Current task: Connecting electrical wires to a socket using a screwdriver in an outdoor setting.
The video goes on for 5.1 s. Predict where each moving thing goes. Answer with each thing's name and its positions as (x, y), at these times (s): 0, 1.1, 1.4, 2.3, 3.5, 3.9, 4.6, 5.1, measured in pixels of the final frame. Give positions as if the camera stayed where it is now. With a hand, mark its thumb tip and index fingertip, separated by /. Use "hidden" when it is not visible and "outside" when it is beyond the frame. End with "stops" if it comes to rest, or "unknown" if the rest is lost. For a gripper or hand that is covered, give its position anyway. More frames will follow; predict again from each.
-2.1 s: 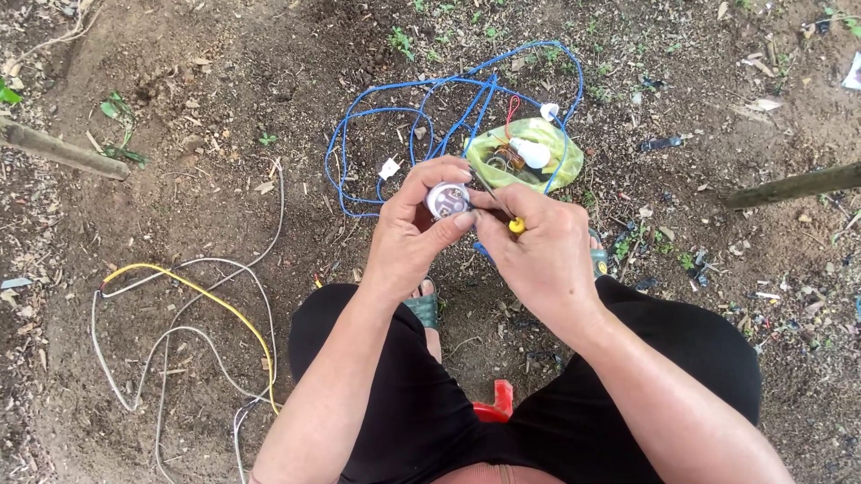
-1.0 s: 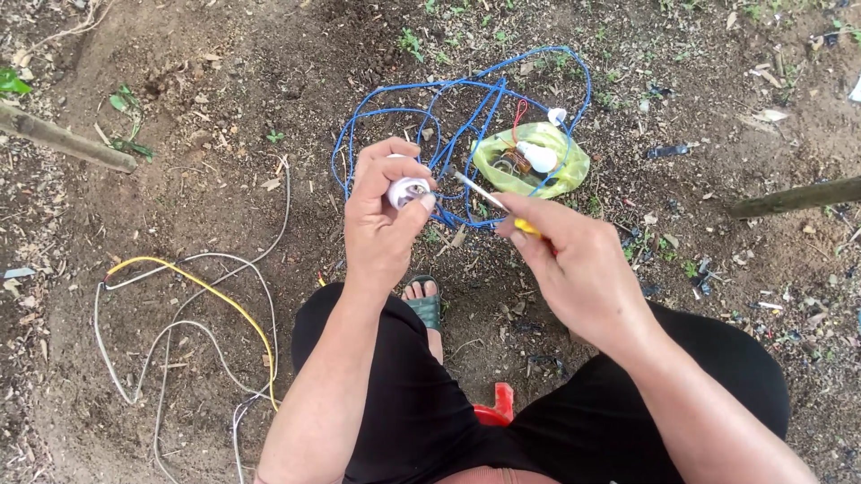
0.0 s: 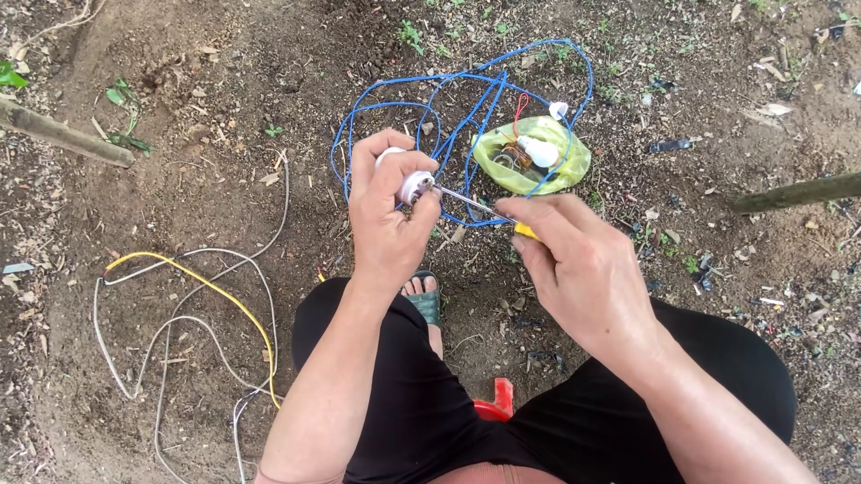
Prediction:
white lamp socket body: (409, 181) (393, 176) (398, 175) (399, 179) (407, 183) stops
yellow and red handled screwdriver: (507, 221) (491, 222) (497, 223) (497, 214) (498, 229) (507, 219) (495, 222) (493, 233)
left hand: (428, 190)/(434, 168) (409, 188)/(415, 168) (412, 186)/(418, 168) (414, 192)/(420, 175) (422, 195)/(429, 174) (428, 197)/(436, 178) (433, 199)/(436, 179) (425, 200)/(433, 179)
right hand: (523, 237)/(503, 203) (503, 236)/(498, 220) (506, 233)/(498, 208) (508, 224)/(512, 205) (507, 239)/(498, 240) (509, 228)/(521, 221) (509, 236)/(509, 223) (503, 239)/(480, 243)

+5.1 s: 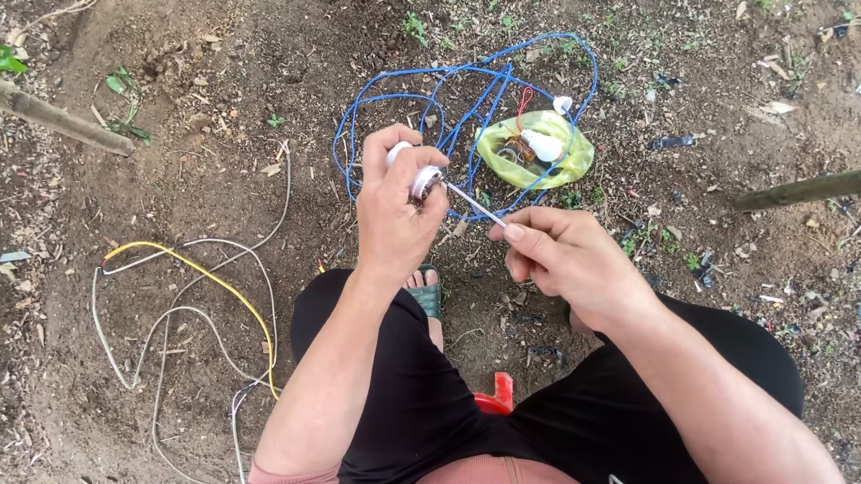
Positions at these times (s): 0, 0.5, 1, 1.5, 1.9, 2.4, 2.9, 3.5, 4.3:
white lamp socket body: (418, 175) (423, 174) (419, 173) (422, 176) (425, 174) (427, 177) (428, 180) (428, 167) (455, 186)
yellow and red handled screwdriver: (500, 223) (495, 216) (507, 225) (489, 221) (490, 206) (490, 214) (492, 222) (497, 206) (517, 209)
blue electrical cable: (463, 117) (464, 116) (461, 118) (462, 117) (463, 117) (463, 117) (462, 120) (462, 121) (485, 135)
left hand: (433, 189)/(442, 168) (437, 188)/(447, 168) (435, 186)/(443, 164) (435, 189)/(446, 167) (441, 188)/(449, 169) (441, 191)/(451, 167) (441, 192)/(454, 171) (439, 171)/(443, 151) (458, 175)/(468, 157)
right hand: (511, 229)/(487, 234) (510, 226)/(497, 210) (501, 234)/(490, 190) (498, 237)/(479, 218) (506, 220)/(497, 189) (503, 226)/(494, 207) (508, 226)/(491, 219) (510, 217)/(494, 208) (489, 206)/(480, 192)

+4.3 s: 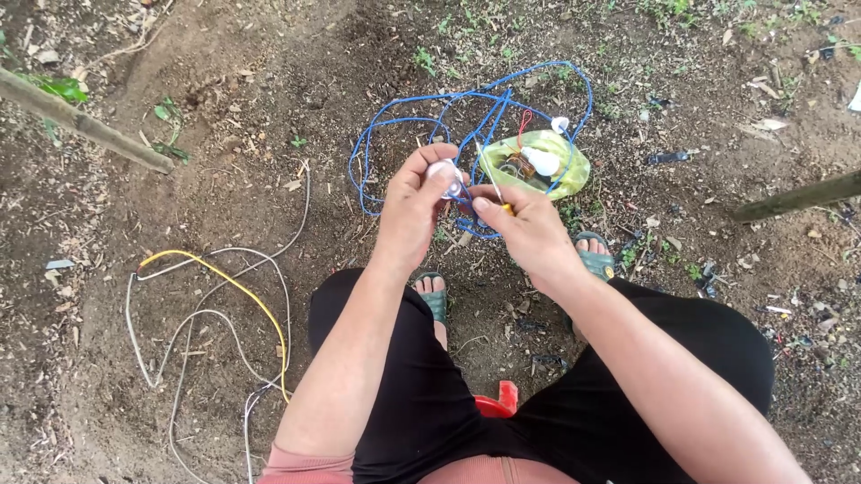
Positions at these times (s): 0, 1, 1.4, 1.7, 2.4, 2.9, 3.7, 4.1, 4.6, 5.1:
white lamp socket body: (445, 179) (477, 49) outside (479, 26) (476, 67) (484, 122) (523, 96) (549, 68) (549, 68) (546, 128)
yellow and red handled screwdriver: (502, 200) (621, 160) (581, 168) (576, 126) (569, 128) (525, 170) (557, 169) (594, 170) (591, 168) (587, 165)
white socket cap: (560, 125) (560, 125) (560, 125) (562, 100) (541, 87) (494, 102) (539, 131) (580, 141) (558, 115) (569, 131)
blue electrical cable: (471, 134) (485, 85) (490, 48) (492, 38) (474, 114) (470, 126) (472, 113) (459, 120) (468, 119) (480, 87)
left hand: (448, 169)/(456, 154) (464, 142)/(453, 112) (459, 121)/(447, 105) (474, 121)/(468, 100) (477, 133)/(485, 149) (493, 136)/(496, 152) (507, 128)/(518, 126) (282, 85)/(290, 79) (527, 157)/(532, 159) (398, 24)/(424, 39)
right hand: (476, 197)/(469, 187) (587, 167)/(591, 166) (583, 172)/(581, 172) (565, 132)/(580, 124) (550, 127)/(549, 129) (524, 175)/(516, 171) (538, 164)/(525, 181) (587, 176)/(571, 201) (557, 159)/(547, 169) (568, 173)/(551, 183)

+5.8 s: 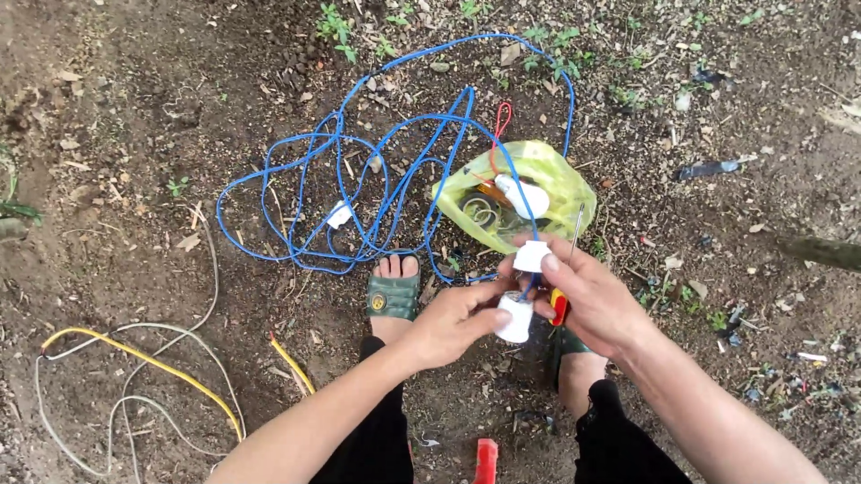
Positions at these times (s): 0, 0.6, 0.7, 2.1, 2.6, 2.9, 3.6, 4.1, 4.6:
white lamp socket body: (514, 317) (510, 332) (510, 329) (504, 324) (513, 343) (509, 337) stops
yellow and red handled screwdriver: (564, 285) (566, 306) (569, 301) (579, 298) (585, 307) (578, 302) (576, 311) (570, 302) (568, 310)
white socket cap: (533, 257) (538, 280) (542, 277) (536, 308) (541, 323) (538, 319) (535, 320) stops
left hand: (509, 317)/(517, 285) (516, 355)/(520, 327) (518, 353)/(519, 321) (516, 336)/(525, 309) (519, 350)/(539, 334) (523, 349)/(542, 321) (522, 350)/(535, 310) (519, 345)/(531, 307) (517, 349)/(528, 316)
right hand: (543, 253)/(509, 244) (563, 272)/(514, 265) (566, 269)/(515, 262) (538, 327)/(531, 287) (554, 345)/(524, 309) (537, 345)/(528, 304) (551, 344)/(518, 302) (549, 348)/(524, 299) (540, 350)/(517, 310)

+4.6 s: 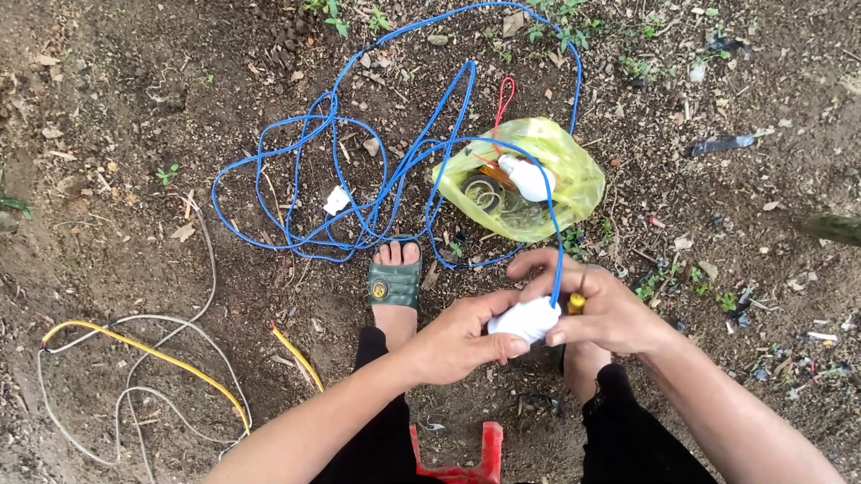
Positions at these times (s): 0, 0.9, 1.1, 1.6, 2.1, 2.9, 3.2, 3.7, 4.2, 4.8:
white lamp socket body: (511, 327) (514, 333) (514, 332) (517, 336) (528, 352) (512, 312) (519, 321) (513, 314) (516, 307) (616, 267)
yellow and red handled screwdriver: (577, 298) (564, 307) (561, 307) (568, 306) (566, 315) (559, 294) (563, 294) (558, 299) (555, 300) (642, 237)
white socket cap: (541, 315) (540, 315) (539, 315) (538, 318) (542, 325) (529, 293) (533, 299) (525, 294) (529, 293) (620, 251)
left hand: (523, 339)/(534, 304) (528, 349)/(541, 313) (528, 348)/(541, 310) (532, 353)/(540, 317) (538, 378)/(550, 357) (527, 329)/(520, 317) (536, 338)/(531, 338) (525, 321)/(513, 316) (529, 315)/(512, 308) (311, 215)/(311, 206)
right hand: (548, 341)/(523, 298) (552, 339)/(513, 295) (547, 335)/(510, 288) (544, 340)/(522, 296) (541, 344)/(511, 304) (532, 305)/(513, 280) (536, 305)/(510, 286) (521, 308)/(507, 282) (506, 307)/(505, 285) (605, 264)/(617, 243)

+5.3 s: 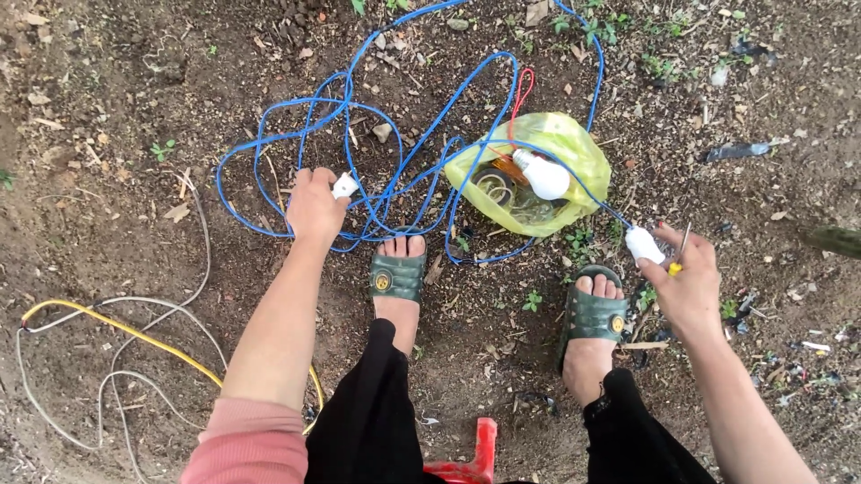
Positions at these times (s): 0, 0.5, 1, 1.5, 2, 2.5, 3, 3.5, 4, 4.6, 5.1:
yellow and red handled screwdriver: (677, 263) (657, 287) (637, 277) (632, 238) (626, 199) (620, 161) (435, 338) (386, 410) outside (764, 473) outside
blue electrical cable: (408, 159) (411, 158) (394, 165) (391, 205) (367, 197) (370, 223) (328, 373) (285, 412) (383, 368) (455, 439) (449, 376)
white two-pin plug: (344, 187) (348, 189) (217, 260) (30, 346) (17, 360) (100, 413) outside outside outside outside outside
white light bulb: (543, 176) (543, 176) (543, 176) (546, 188) (541, 192) (535, 196) stops
left hand: (347, 200)/(334, 182) (345, 200)/(336, 184) (254, 220)/(227, 206) (201, 268)/(176, 273) (190, 309)/(161, 284) (247, 299)/(232, 272) (111, 397)/(115, 378) (312, 449)/(332, 413) (308, 274)/(321, 258) outside/(589, 391) (510, 387)/(573, 361)
right hand: (642, 263)/(654, 233) (625, 283)/(617, 262) (610, 284)/(594, 266) (532, 216)/(543, 224) (507, 191)/(513, 191) (605, 147)/(625, 129) (383, 350)/(356, 288) (344, 417)/(347, 379) outside (692, 429)/(669, 430) outside/(640, 482)

